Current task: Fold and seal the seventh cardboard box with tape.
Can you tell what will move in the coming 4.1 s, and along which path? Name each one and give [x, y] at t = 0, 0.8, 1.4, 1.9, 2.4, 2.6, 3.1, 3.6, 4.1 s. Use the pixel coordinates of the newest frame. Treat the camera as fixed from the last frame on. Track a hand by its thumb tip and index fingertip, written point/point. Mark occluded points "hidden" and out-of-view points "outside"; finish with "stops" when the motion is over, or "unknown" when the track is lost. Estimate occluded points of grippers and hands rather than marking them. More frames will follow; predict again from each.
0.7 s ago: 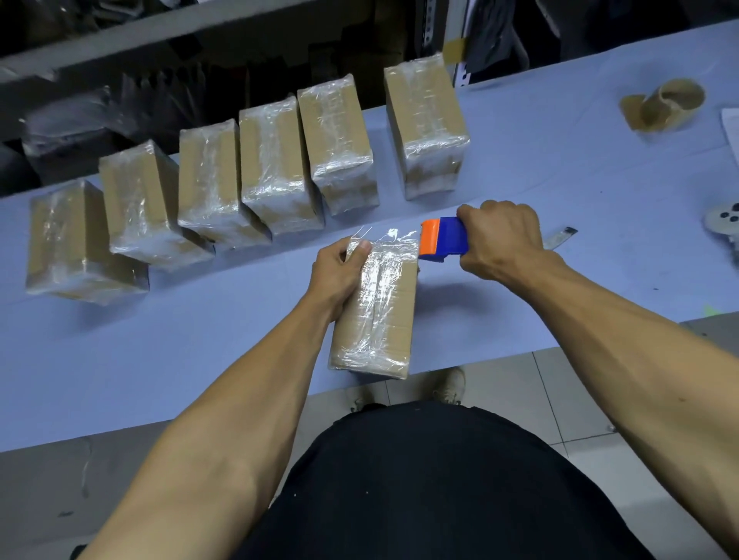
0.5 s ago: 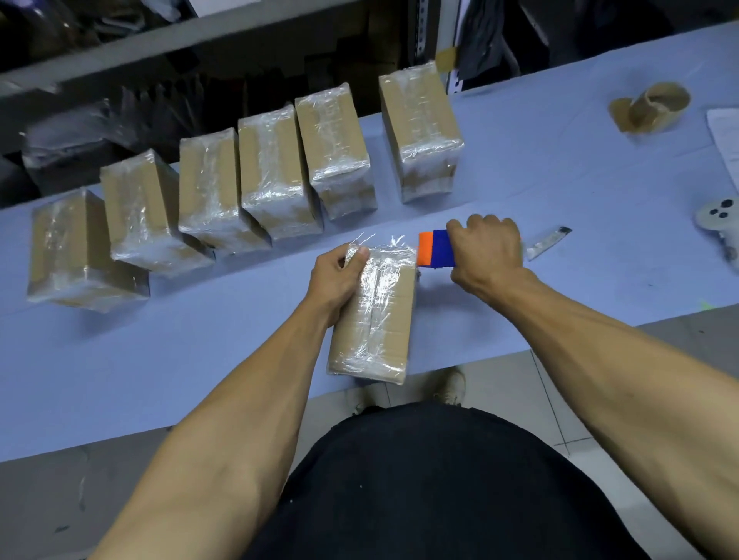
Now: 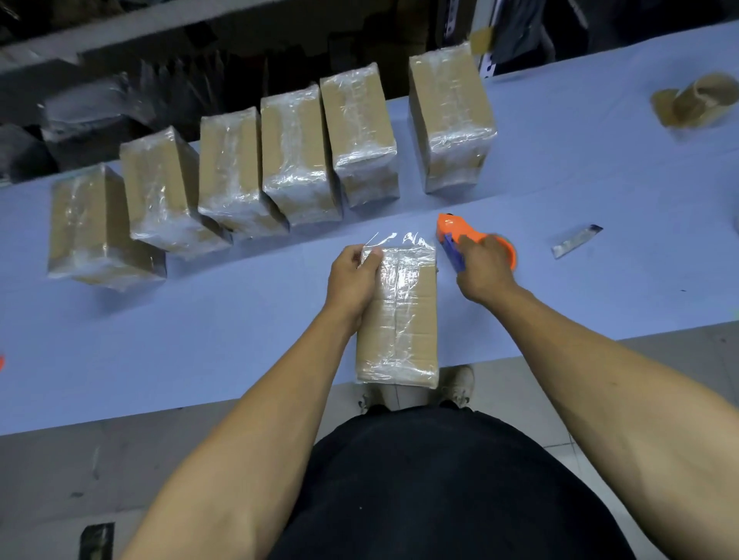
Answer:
taped cardboard box: [398, 314] [397, 269] [398, 263] [402, 240] [398, 217] [445, 206] [579, 139] [550, 106] [535, 75]
left hand: [377, 249]/[376, 250] [365, 218]/[364, 224] [361, 185]/[363, 191] [390, 269]/[389, 252] [375, 246]/[381, 225] [413, 234]/[425, 213] [546, 161]/[553, 153] [532, 128]/[529, 123] [525, 91]/[501, 96]
right hand: [469, 268]/[467, 250] [412, 194]/[419, 219] [409, 185]/[415, 174] [419, 255]/[429, 227] [415, 231]/[428, 203] [465, 222]/[488, 192] [603, 148]/[615, 133] [570, 113]/[581, 102] [556, 78]/[563, 70]

